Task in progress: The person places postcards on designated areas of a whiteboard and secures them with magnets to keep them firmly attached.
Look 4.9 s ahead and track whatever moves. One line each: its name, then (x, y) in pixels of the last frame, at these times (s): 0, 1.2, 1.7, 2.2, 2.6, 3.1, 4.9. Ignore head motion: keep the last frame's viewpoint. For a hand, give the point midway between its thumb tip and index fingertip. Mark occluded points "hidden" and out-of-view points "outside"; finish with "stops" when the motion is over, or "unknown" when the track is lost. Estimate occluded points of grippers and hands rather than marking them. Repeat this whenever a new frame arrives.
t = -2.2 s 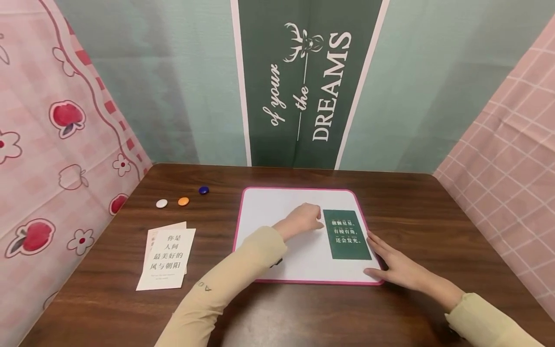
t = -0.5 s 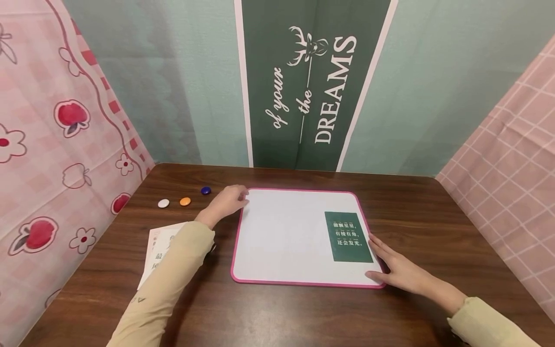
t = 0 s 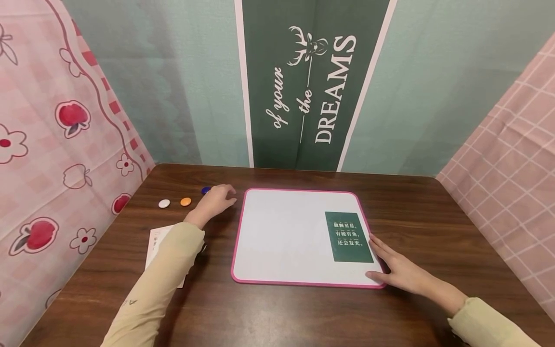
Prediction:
left hand: (239, 197) (210, 189) (189, 185) (174, 188) (167, 194) (166, 201) (165, 201)

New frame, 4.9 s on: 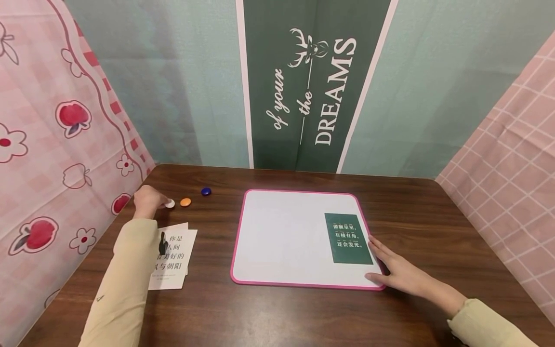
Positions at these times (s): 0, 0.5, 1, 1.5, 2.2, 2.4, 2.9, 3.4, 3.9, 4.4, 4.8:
white round magnet: (170, 203) (177, 199) (185, 197) (195, 193) (211, 190) (215, 189) (226, 187) (235, 187) (245, 188) (259, 190) (268, 190)
left hand: (165, 202) (174, 199) (183, 196) (194, 191) (211, 187) (215, 186) (225, 185) (235, 185) (245, 185) (261, 188) (271, 188)

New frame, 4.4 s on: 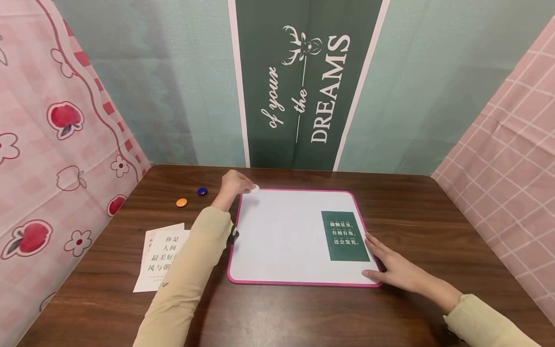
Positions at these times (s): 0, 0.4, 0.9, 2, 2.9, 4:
white round magnet: (255, 189) (264, 189) (275, 190) (297, 195) (313, 201) (333, 206)
left hand: (257, 187) (267, 187) (278, 188) (304, 193) (320, 198) (340, 202)

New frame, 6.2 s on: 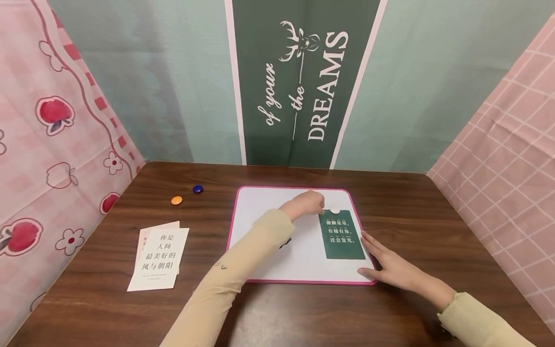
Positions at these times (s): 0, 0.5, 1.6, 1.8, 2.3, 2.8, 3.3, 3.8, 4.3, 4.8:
left hand: (329, 212) (320, 215) (296, 227) (291, 227) (278, 223) (259, 219) (238, 214) (217, 210) (201, 212) (185, 219)

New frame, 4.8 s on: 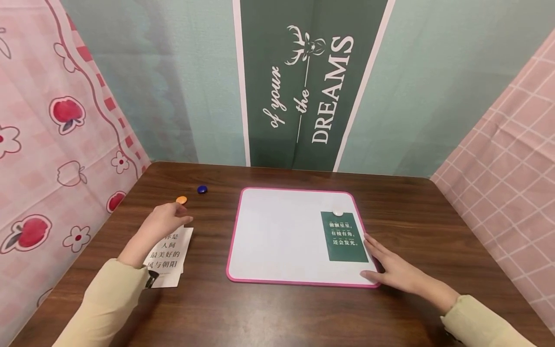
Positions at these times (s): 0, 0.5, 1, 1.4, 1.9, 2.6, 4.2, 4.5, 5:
white postcard with green text: (166, 256) (166, 256) (166, 256) (166, 256) (166, 256) (165, 257) (168, 246) (172, 243) (181, 236)
left hand: (191, 218) (180, 224) (165, 238) (162, 245) (164, 250) (163, 249) (157, 235) (162, 231) (174, 223)

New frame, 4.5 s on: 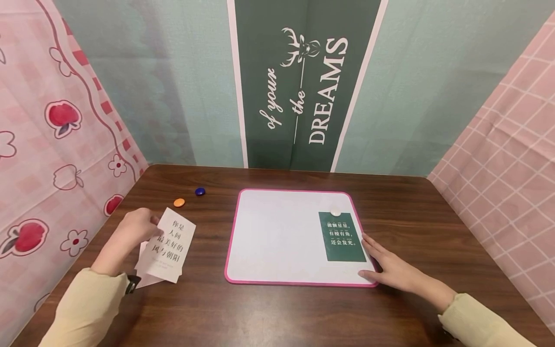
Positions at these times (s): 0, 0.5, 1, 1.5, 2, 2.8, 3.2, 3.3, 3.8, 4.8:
white postcard with green text: (168, 245) (178, 238) (191, 231) (204, 227) (219, 224) (243, 225) (255, 227) (258, 227) (272, 228) (289, 230)
left hand: (159, 234) (171, 225) (185, 219) (198, 214) (214, 212) (234, 214) (246, 216) (249, 216) (263, 219) (281, 221)

